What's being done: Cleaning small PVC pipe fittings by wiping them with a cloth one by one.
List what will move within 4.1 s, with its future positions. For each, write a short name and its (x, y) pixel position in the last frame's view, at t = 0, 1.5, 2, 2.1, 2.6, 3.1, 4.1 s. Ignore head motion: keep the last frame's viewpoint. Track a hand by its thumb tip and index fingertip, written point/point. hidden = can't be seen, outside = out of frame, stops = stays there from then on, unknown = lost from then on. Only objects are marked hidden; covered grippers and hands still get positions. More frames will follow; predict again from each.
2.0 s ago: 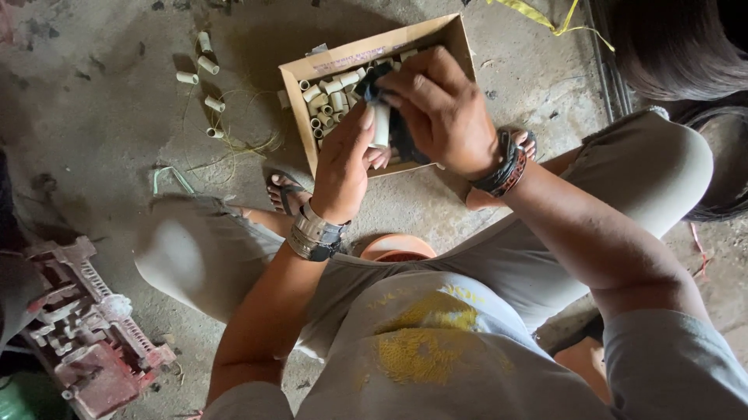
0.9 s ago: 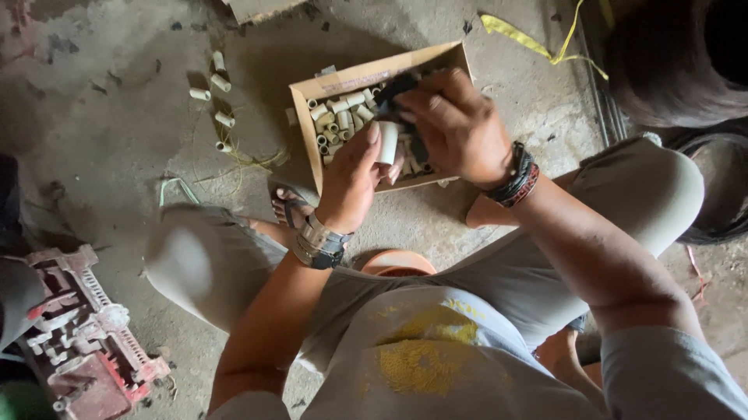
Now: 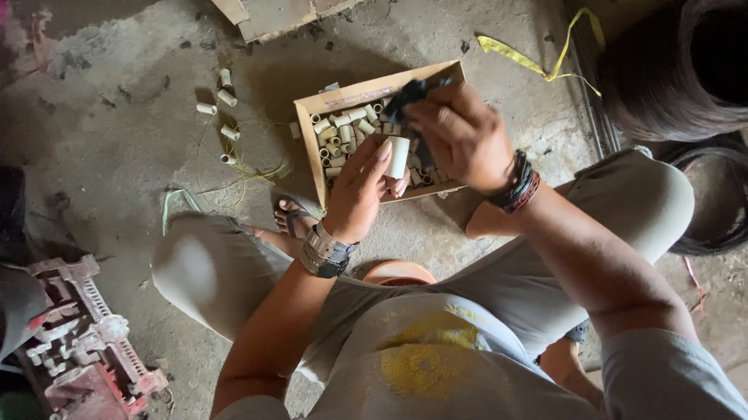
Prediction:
dark wiping cloth: (409, 105) (388, 148) (389, 134) (391, 130) (382, 149) (389, 136) (394, 131)
left hand: (384, 149)/(402, 153) (358, 149)/(392, 147) (369, 153)/(392, 166) (373, 150)/(397, 165) (359, 152)/(377, 132) (370, 151)/(389, 137) (384, 153)/(399, 143)
right hand: (422, 120)/(414, 110) (401, 170)/(388, 164) (408, 150)/(392, 145) (412, 144)/(397, 139) (403, 164)/(387, 157) (407, 153)/(391, 144) (413, 144)/(396, 135)

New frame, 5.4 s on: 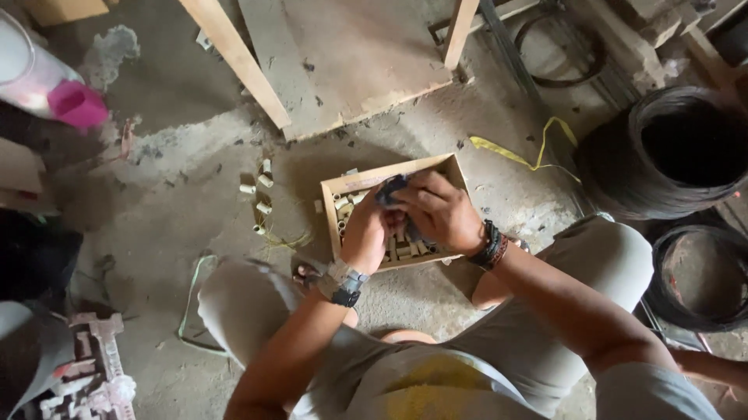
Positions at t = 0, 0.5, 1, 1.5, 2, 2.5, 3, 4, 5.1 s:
dark wiping cloth: (394, 192) (413, 212) (418, 220) (440, 240) (409, 217) (411, 217) (426, 201) (420, 232) (419, 209)
left hand: (381, 195)/(399, 191) (388, 197)/(406, 201) (378, 196)/(391, 193) (396, 211)/(396, 196) (381, 209)/(394, 198) (385, 202)/(393, 191) (382, 202)/(395, 186) (377, 204)/(389, 185) (396, 216)/(389, 204)
right hand: (403, 201)/(397, 192) (408, 186)/(405, 178) (407, 193)/(403, 183) (416, 199)/(408, 197) (402, 204)/(389, 195) (402, 202)/(391, 191) (421, 174)/(415, 172) (406, 197)/(398, 188) (419, 194)/(415, 193)

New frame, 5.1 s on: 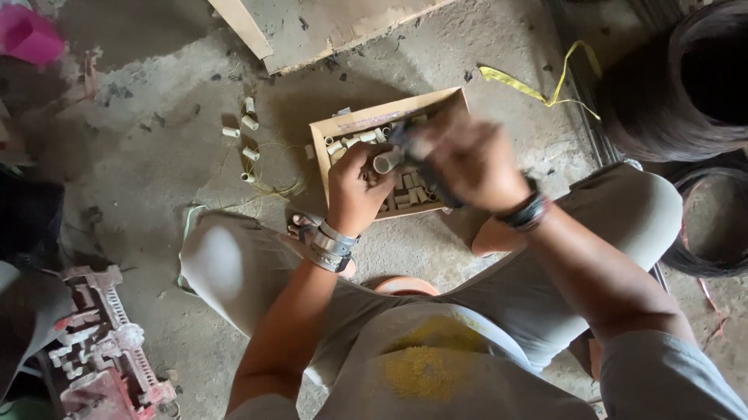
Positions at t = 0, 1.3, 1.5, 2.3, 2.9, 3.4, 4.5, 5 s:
short white PVC pipe fitting: (388, 160) (378, 162) (379, 160) (367, 146) (375, 170) (373, 170) (316, 74) (354, 94)
dark wiping cloth: (421, 159) (394, 147) (399, 144) (423, 182) stops
thin yellow string: hidden hidden hidden hidden hidden hidden (396, 96) (386, 135)
left hand: (395, 168)/(386, 155) (396, 163)/(375, 148) (388, 161)/(380, 143) (377, 155)/(371, 146) (384, 179)/(377, 162) (381, 180)/(361, 169) (320, 66)/(322, 55) (354, 96)/(351, 79)
right hand: (421, 145)/(417, 143) (402, 156)/(394, 139) (401, 160)/(398, 149) (411, 155)/(408, 152) (377, 193)/(378, 191) (373, 198)/(381, 202) (403, 125)/(395, 133) (395, 149)/(386, 151)

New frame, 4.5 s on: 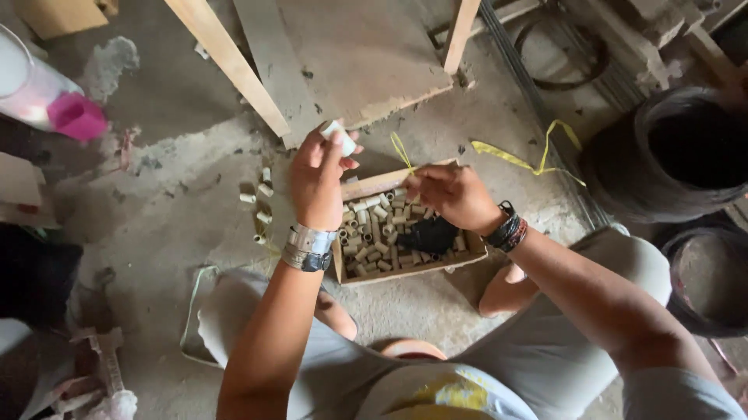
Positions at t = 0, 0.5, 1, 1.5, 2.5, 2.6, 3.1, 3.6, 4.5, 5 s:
short white PVC pipe fitting: (339, 138) (369, 153) (388, 168) (399, 180) (387, 217) (387, 217) (375, 215) (363, 214) hidden hidden
thin yellow string: (403, 155) (395, 186) (400, 187) (393, 157) (361, 162) (351, 166) (360, 185) (360, 225) (402, 254) (415, 263)
left hand: (342, 132)/(343, 124) (368, 155)/(366, 142) (392, 173)/(387, 148) (407, 182)/(400, 158) (355, 156)/(357, 146) (340, 153)/(343, 141) (340, 166)/(351, 153) (334, 164)/(344, 155) (341, 208)/(343, 199) (388, 290)/(398, 288)
right hand: (410, 179)/(402, 186) (403, 199)/(395, 202) (404, 195)/(396, 209) (406, 190)/(407, 213) (421, 167)/(404, 153) (413, 171)/(399, 163) (370, 218)/(371, 221) (363, 169)/(350, 165) (415, 248)/(394, 240) (432, 248)/(425, 242)

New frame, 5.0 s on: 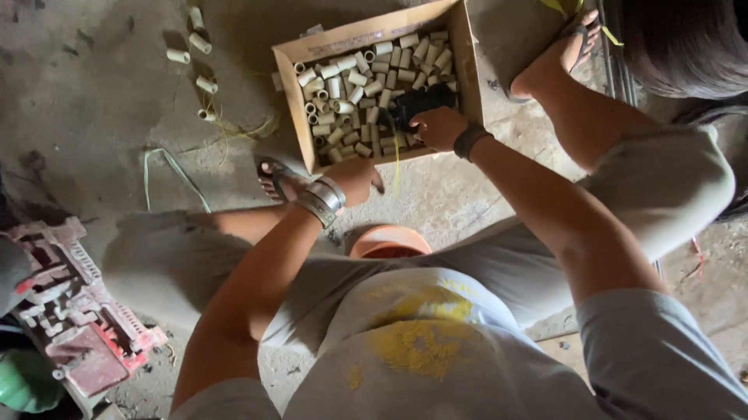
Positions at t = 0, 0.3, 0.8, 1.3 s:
dark wiping cloth: (423, 104) (420, 83) (421, 70) (421, 65)
thin yellow string: (396, 157) (399, 156) (407, 122) (407, 122)
left hand: (363, 187)/(376, 183) (375, 149)/(379, 157) (395, 96)/(396, 94) (393, 99)/(399, 102)
right hand: (419, 131)/(411, 122) (417, 123)/(410, 110) (412, 128)/(408, 107) (419, 111)/(430, 117)

